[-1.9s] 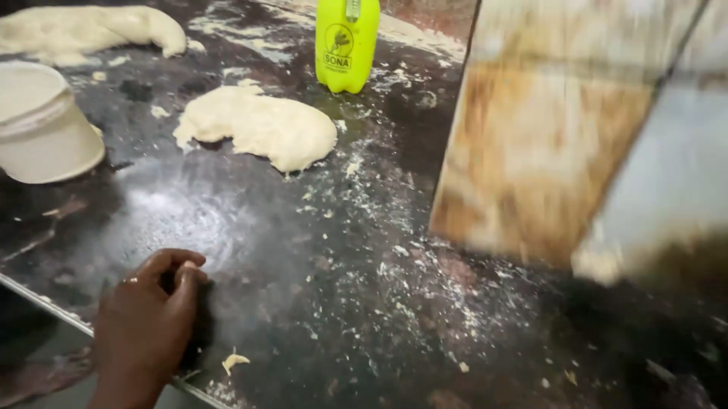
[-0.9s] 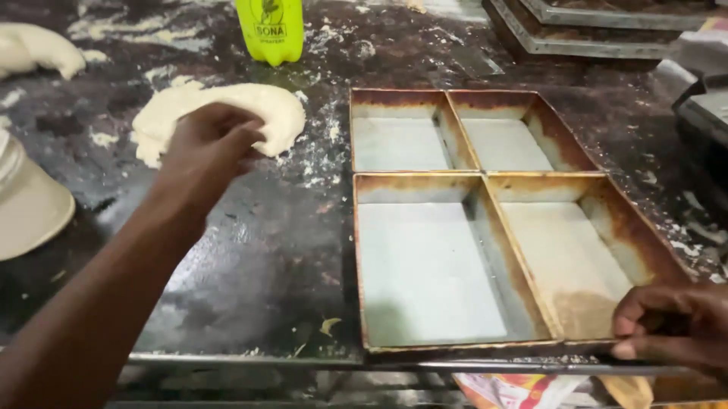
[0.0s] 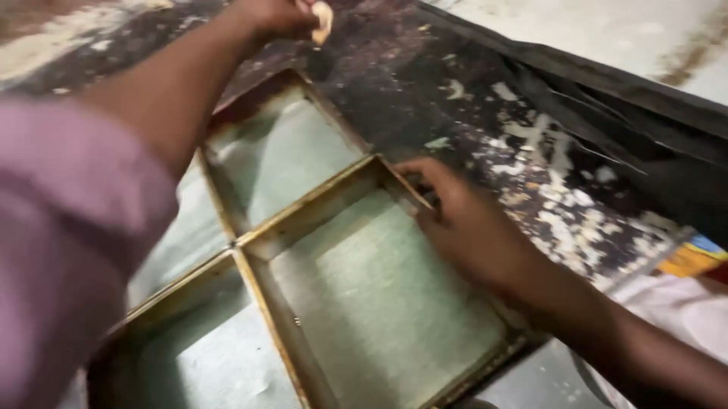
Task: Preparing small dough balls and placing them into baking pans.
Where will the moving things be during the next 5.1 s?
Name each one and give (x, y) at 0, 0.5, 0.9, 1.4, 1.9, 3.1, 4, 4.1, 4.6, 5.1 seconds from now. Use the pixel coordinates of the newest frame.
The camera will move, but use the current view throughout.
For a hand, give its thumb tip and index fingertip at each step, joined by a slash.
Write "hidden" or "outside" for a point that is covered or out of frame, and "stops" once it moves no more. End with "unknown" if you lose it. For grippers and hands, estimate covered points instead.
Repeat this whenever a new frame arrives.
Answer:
four-compartment metal baking pan: (241, 248) (225, 264) (237, 258) (249, 234) (251, 244) (267, 245) (279, 214) (278, 210) (290, 204) (290, 202)
small dough scrap: (322, 22) (291, 125) (300, 116) (310, 106) (288, 145) hidden (309, 338) (304, 332) (275, 299) (246, 265)
left hand: (305, 62)/(308, 51) (288, 129)/(293, 115) (244, 174)/(259, 152) (300, 130)/(312, 124) (289, 166)/(305, 162) (360, 258)/(362, 252) (268, 356)/(287, 331) outside/(304, 399) outside (243, 318)/(251, 306)
right hand: (407, 214)/(396, 176) (404, 221)/(388, 183) (408, 215)/(401, 183) (413, 200)/(410, 179) (417, 206)/(415, 186) (440, 177)/(447, 176) (450, 166)/(449, 187) (448, 163)/(449, 185) (452, 161)/(455, 189) (454, 156)/(450, 180)

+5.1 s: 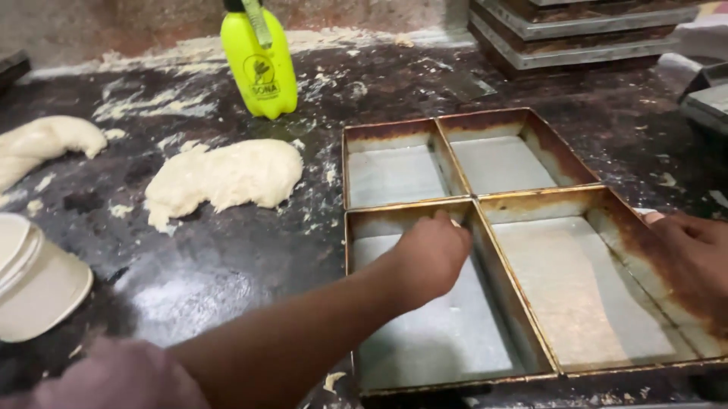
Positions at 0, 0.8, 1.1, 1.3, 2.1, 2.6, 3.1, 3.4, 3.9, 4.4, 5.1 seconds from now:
four-compartment metal baking pan: (474, 207) (459, 206) (460, 211) (459, 208) (465, 209) (467, 207) (465, 204) (470, 209) stops
small dough scrap: (456, 224) (418, 168) (402, 174) (385, 181) (372, 200) hidden hidden hidden (430, 195) (419, 140) hidden
left hand: (444, 256)/(448, 252) (416, 168)/(414, 160) (383, 210)/(377, 213) (370, 194)/(367, 184) (358, 204)/(370, 197) (366, 210)/(370, 203) (397, 207)/(409, 204) (419, 215)/(440, 203) (427, 201)/(434, 202) (413, 173)/(420, 155) (399, 156)/(413, 149)
right hand: (651, 222)/(632, 243) (630, 219)/(613, 241) (637, 222)/(621, 246) (640, 219)/(626, 246) (650, 223)/(636, 239) (649, 221)/(634, 239) (653, 224)/(638, 237) (656, 225)/(643, 241) (654, 226)/(644, 241) (655, 223)/(645, 246) (644, 223)/(651, 246)

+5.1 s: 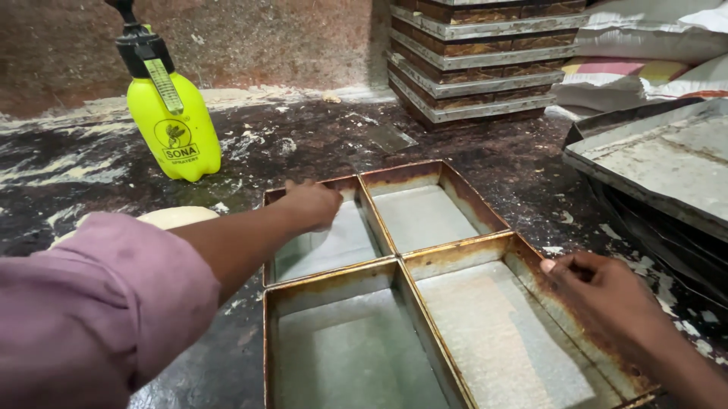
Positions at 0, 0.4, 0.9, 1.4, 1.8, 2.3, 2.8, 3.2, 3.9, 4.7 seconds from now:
small dough scrap: hidden hidden hidden hidden (322, 260) (325, 261) (326, 260) (332, 244) (349, 211) hidden
left hand: (324, 214)/(338, 206) (293, 227)/(300, 211) (289, 259)/(286, 257) (312, 287)/(314, 284) (317, 277)/(323, 259) (321, 272)/(325, 263) (326, 268)/(327, 262) (329, 245)/(333, 240) (351, 217)/(355, 202) (315, 214)/(317, 211)

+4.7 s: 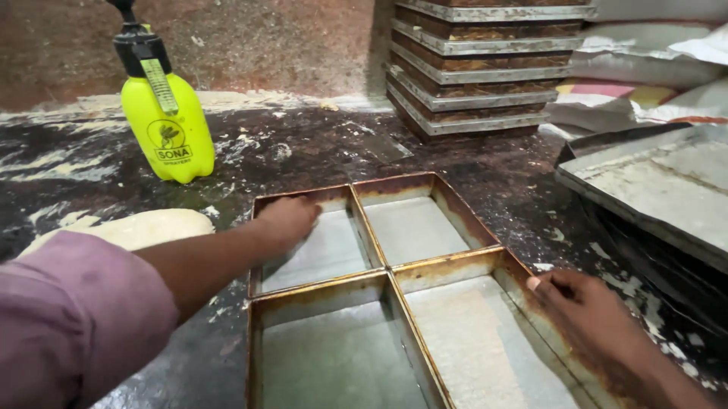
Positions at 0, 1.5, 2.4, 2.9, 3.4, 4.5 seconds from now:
four-compartment metal baking pan: (389, 274) (362, 289) (373, 279) (380, 273) (361, 281) (373, 294)
left hand: (309, 226)/(311, 222) (56, 229)/(68, 220) (33, 379)/(24, 366) (280, 96)/(274, 82) (195, 148)/(201, 141) outside
right hand: (530, 280)/(534, 298) (513, 315)/(515, 299) unknown

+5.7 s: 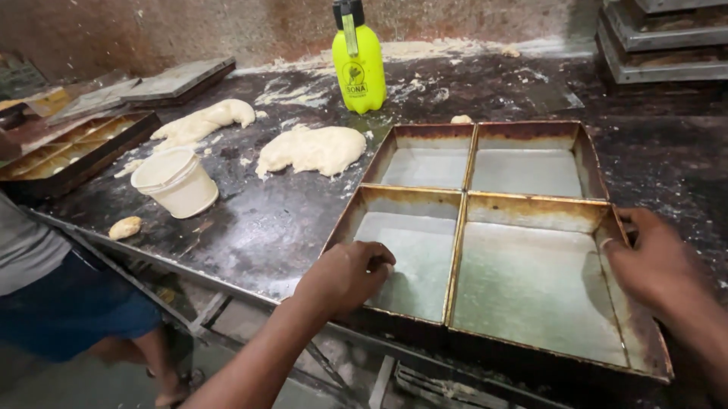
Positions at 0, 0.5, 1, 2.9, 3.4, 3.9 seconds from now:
four-compartment metal baking pan: (465, 201) (473, 199) (477, 199) (465, 202) (489, 204) (514, 205)
left hand: (387, 267)/(388, 262) (393, 269)/(394, 263) (383, 256)/(384, 257) (341, 233)/(356, 227) (195, 116)/(184, 123) (313, 82)/(315, 85)

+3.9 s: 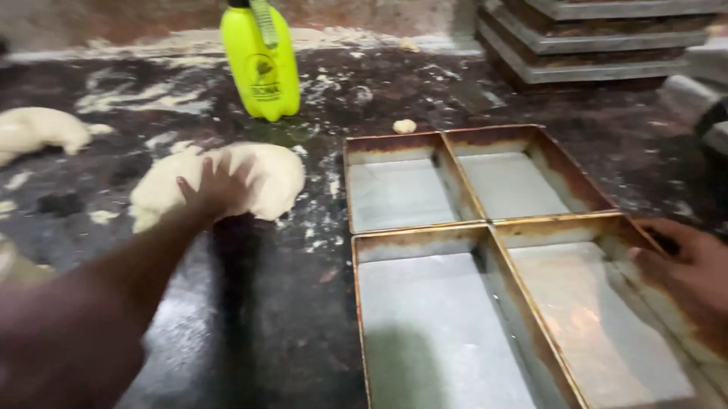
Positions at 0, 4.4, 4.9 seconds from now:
left hand: (203, 108)/(202, 111) (212, 308)/(191, 314) (220, 291)/(216, 299)

